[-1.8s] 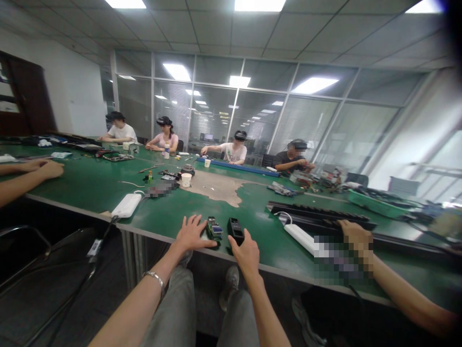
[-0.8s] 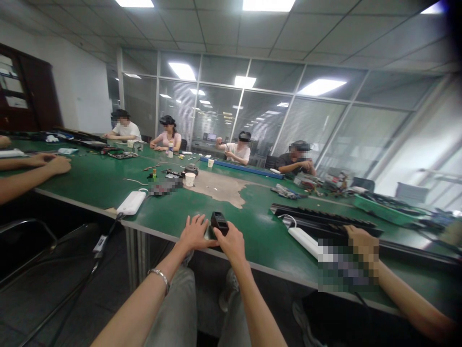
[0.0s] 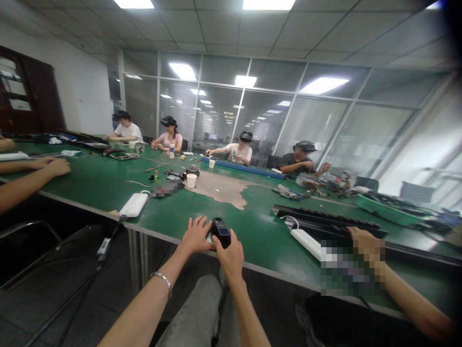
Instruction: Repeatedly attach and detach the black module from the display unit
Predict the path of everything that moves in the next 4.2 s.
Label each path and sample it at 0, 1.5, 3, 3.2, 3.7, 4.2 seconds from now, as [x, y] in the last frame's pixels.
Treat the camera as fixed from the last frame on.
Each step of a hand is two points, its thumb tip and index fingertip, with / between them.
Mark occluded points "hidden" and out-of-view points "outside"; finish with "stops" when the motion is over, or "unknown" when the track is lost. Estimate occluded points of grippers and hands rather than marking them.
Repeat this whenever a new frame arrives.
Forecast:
black plastic module: [221, 232] [238, 235] [221, 231] [222, 232] [225, 223] [238, 234]
right hand: [217, 237]/[232, 230] [237, 241]/[249, 235] [221, 235]/[229, 227] [220, 239]/[231, 230] [226, 227]/[232, 223] [237, 236]/[247, 233]

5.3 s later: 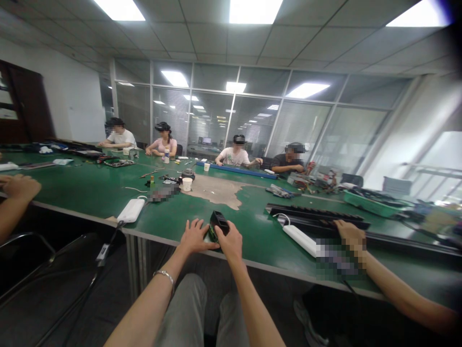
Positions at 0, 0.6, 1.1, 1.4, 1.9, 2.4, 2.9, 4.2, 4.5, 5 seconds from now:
black plastic module: [219, 224] [216, 230] [217, 230] [230, 220] [236, 233] [228, 224] [219, 227] [231, 219] [235, 231] [234, 227]
right hand: [219, 227]/[226, 221] [216, 237]/[222, 230] [217, 235]/[222, 229] [231, 226]/[236, 222] [235, 239]/[248, 232] [230, 230]/[235, 225] [218, 231]/[226, 225] [232, 224]/[240, 218] [234, 233]/[243, 228] [234, 229]/[241, 225]

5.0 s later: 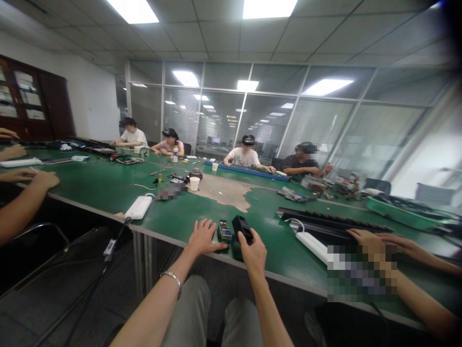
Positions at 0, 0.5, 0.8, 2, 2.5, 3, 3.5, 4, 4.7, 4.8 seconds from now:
black plastic module: [242, 230] [227, 224] [223, 231] [240, 232] [238, 235] [233, 224] [227, 222] [226, 230] [234, 223] [238, 225]
right hand: [242, 233]/[250, 228] [226, 227]/[233, 222] [223, 237]/[229, 230] [237, 237]/[249, 230] [237, 242]/[245, 233] [236, 231]/[241, 225] [227, 228]/[236, 221] [224, 235]/[237, 225] [237, 231]/[242, 223] [241, 231]/[246, 225]

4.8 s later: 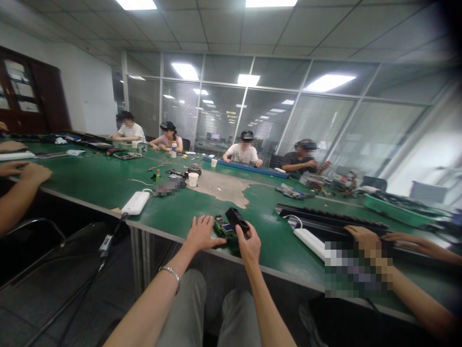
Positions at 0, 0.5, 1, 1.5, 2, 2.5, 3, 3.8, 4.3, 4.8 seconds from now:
black plastic module: [237, 221] [239, 225] [241, 221] [226, 218] [222, 225] [219, 226] [232, 214] [235, 218] [220, 224] [219, 225]
left hand: [225, 241]/[214, 217] [226, 234]/[213, 215] [227, 234]/[216, 216] [225, 233]/[215, 215] [222, 237]/[211, 209] [216, 236]/[212, 214] [222, 241]/[213, 214] [223, 241]/[215, 219] [219, 240]/[213, 218] [216, 237]/[210, 214]
right hand: [239, 227]/[245, 221] [239, 230]/[247, 224] [243, 224]/[250, 222] [227, 221]/[234, 215] [223, 227]/[232, 217] [219, 230]/[229, 222] [233, 219]/[242, 213] [236, 223]/[243, 218] [220, 224]/[228, 216] [218, 230]/[226, 221]

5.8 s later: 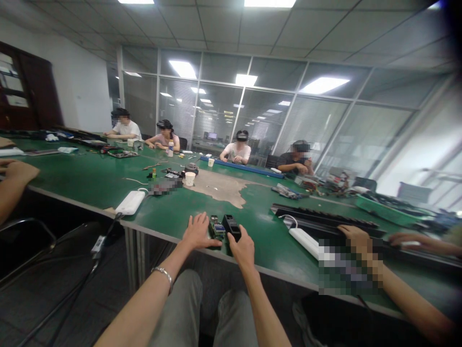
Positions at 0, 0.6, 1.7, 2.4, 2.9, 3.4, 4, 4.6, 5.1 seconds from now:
black plastic module: [231, 227] [219, 221] [215, 225] [233, 226] [232, 228] [219, 221] [216, 227] [233, 221] [233, 228]
left hand: [221, 244]/[211, 219] [218, 242]/[210, 219] [213, 237]/[209, 217] [220, 243]/[210, 218] [220, 243]/[211, 219] [218, 242]/[212, 220] [213, 239]/[210, 218] [221, 244]/[210, 218] [221, 243]/[211, 219]
right hand: [232, 233]/[241, 225] [218, 224]/[226, 216] [213, 231]/[223, 221] [232, 229]/[244, 222] [233, 231]/[241, 225] [218, 223]/[227, 216] [215, 233]/[223, 222] [233, 224]/[241, 217] [233, 233]/[245, 226]

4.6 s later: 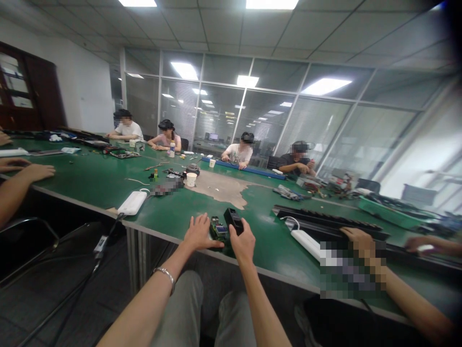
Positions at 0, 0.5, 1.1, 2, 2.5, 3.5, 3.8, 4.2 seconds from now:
black plastic module: [234, 222] [234, 229] [222, 220] [217, 228] [217, 227] [233, 228] [233, 228] [228, 221]
right hand: [234, 225]/[242, 218] [234, 234]/[246, 227] [222, 223]/[231, 217] [214, 231]/[227, 218] [216, 231]/[225, 222] [232, 233]/[245, 222] [232, 234]/[240, 225] [230, 225]/[237, 219]

